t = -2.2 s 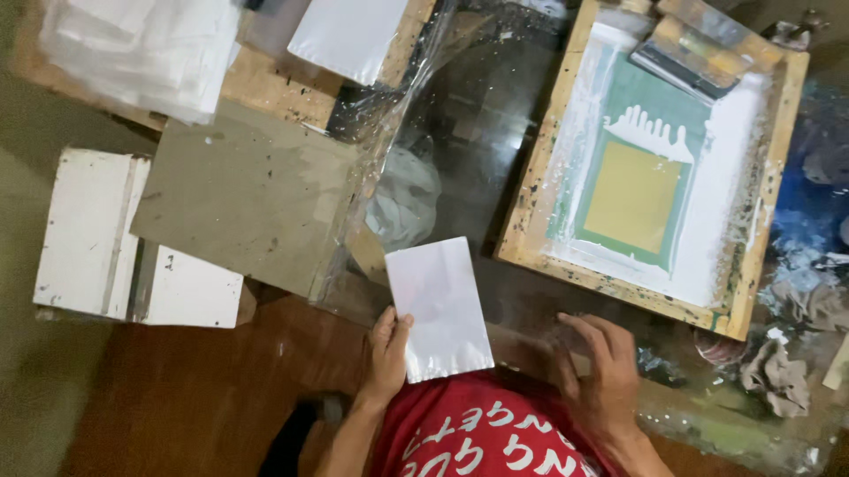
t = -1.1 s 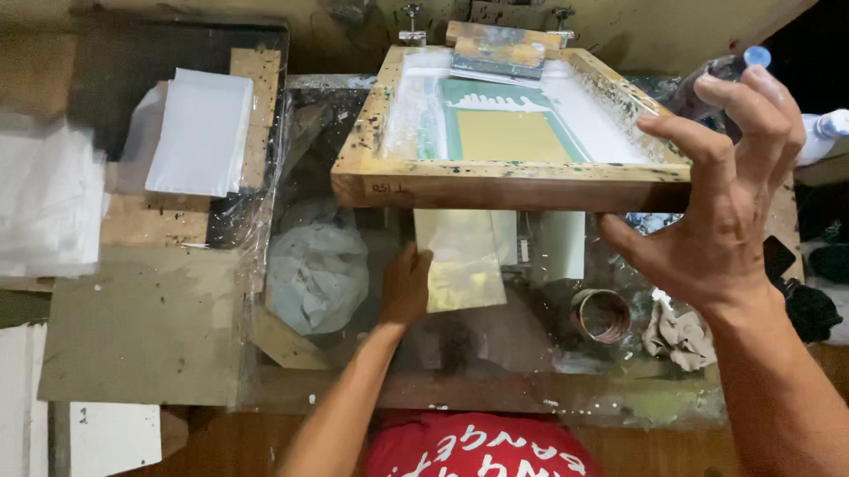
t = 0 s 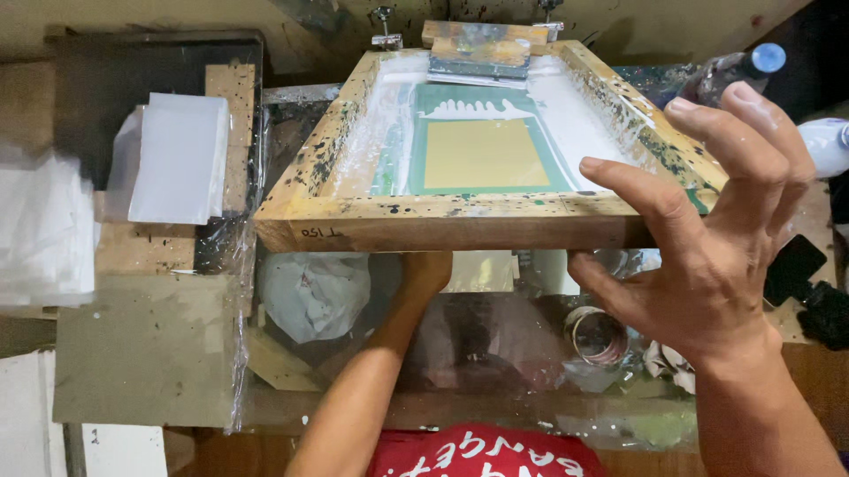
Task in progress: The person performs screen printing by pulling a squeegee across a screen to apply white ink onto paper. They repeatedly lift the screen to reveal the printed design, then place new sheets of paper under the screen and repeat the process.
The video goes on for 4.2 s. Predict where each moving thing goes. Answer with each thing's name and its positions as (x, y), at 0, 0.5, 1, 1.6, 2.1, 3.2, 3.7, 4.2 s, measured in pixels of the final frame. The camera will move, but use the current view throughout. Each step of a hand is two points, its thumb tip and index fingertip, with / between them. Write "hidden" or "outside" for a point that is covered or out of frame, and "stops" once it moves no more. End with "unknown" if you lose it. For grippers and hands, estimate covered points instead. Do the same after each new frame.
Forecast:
wooden screen printing frame: (480, 143) (476, 141) (476, 143) (473, 153) (477, 152) (476, 153) (532, 152) (470, 156)
white printing sheet: (478, 269) (479, 276) (485, 278) (473, 280) (473, 280) (463, 280) (463, 280) (463, 291)
clear plastic sheet: hidden hidden hidden hidden hidden (333, 286) (297, 258) (295, 268)
left hand: (445, 236)/(448, 236) (452, 238)/(454, 244) (447, 250)/(457, 248) (459, 308)/(432, 271) (457, 308)/(435, 278) (377, 296)/(386, 303) (339, 331)/(341, 304) (392, 228)/(390, 234)
right hand: (588, 229)/(597, 167) (572, 230)/(586, 170) (569, 228)/(584, 168) (586, 232)/(604, 177) (594, 251)/(622, 180) (606, 257)/(620, 178) (696, 274)/(683, 254) (587, 270)/(611, 189)

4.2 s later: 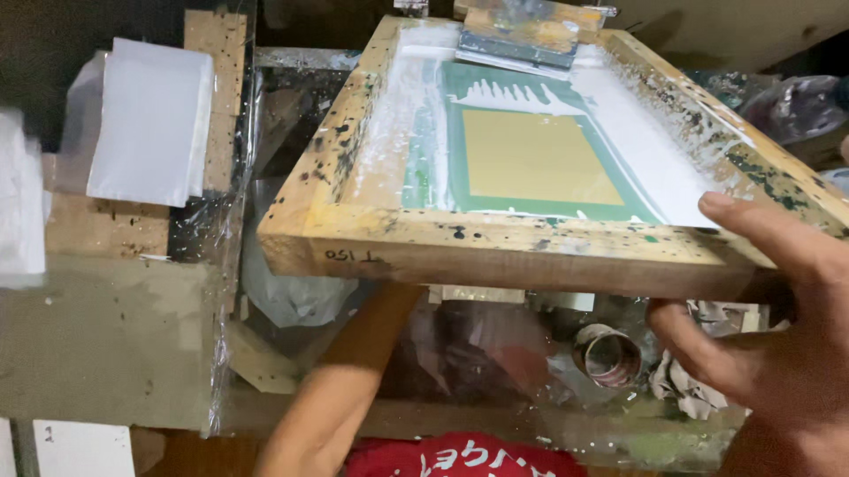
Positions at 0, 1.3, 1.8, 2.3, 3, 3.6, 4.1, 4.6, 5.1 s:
wooden screen printing frame: (531, 148) (542, 150) (542, 148) (545, 146) (540, 198) (528, 202) (506, 209) stops
wooden squeegee: (524, 33) (524, 33) (524, 33) (524, 33) (524, 33) (524, 33) (518, 60) (518, 48) (494, 71)
left hand: (402, 216)/(400, 223) (435, 317)/(428, 297) (466, 353)/(436, 308) (453, 323)/(437, 306) (435, 407)/(409, 378) (428, 388)/(408, 378) (437, 367)/(420, 385) (442, 363)/(426, 356) (443, 370)/(433, 352)
right hand: (669, 301)/(725, 211) (680, 327)/(725, 248) (747, 313)/(715, 244) (687, 344)/(712, 250) (602, 398)/(682, 378) (684, 370)/(723, 348) (551, 121)/(562, 58) (535, 81)/(542, 44) (505, 96)/(499, 69)

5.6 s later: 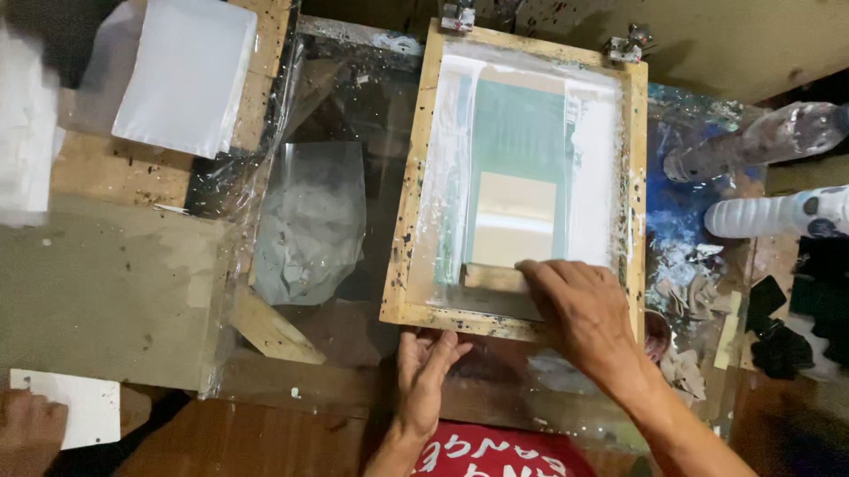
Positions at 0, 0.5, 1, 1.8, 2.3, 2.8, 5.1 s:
wooden screen printing frame: (523, 188) (522, 187) (519, 189) (519, 185) (513, 185) (519, 180) (628, 115)
wooden squeegee: (520, 284) (522, 238) (524, 218) (524, 198) (517, 268) (521, 272) (744, 70)
left hand: (449, 345)/(435, 357) (454, 345)/(434, 356) (453, 335)/(437, 340) (454, 337)/(446, 338) (455, 334)/(440, 344) (462, 334)/(449, 334) (400, 168)/(387, 164)
right hand: (534, 287)/(526, 268) (531, 253)/(524, 233) (530, 235)/(524, 198) (522, 222)/(513, 180) (516, 290)/(504, 247) (521, 305)/(508, 253) (802, 109)/outside

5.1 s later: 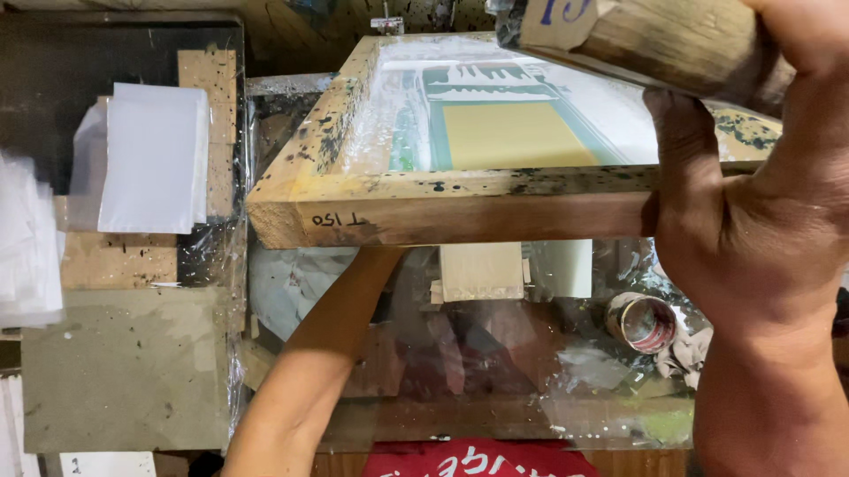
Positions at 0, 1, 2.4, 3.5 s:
wooden screen printing frame: (511, 133) (525, 140) (498, 191) (485, 191)
wooden squeegee: (650, 46) (651, 77) (479, 149) (478, 235)
left hand: (377, 192)/(362, 192) (408, 243)/(394, 215) (470, 387)/(448, 374) (454, 361)/(447, 353)
right hand: (679, 94)/(748, 6) (683, 111)/(725, 51) (506, 167)/(480, 144) (497, 242)/(471, 220)

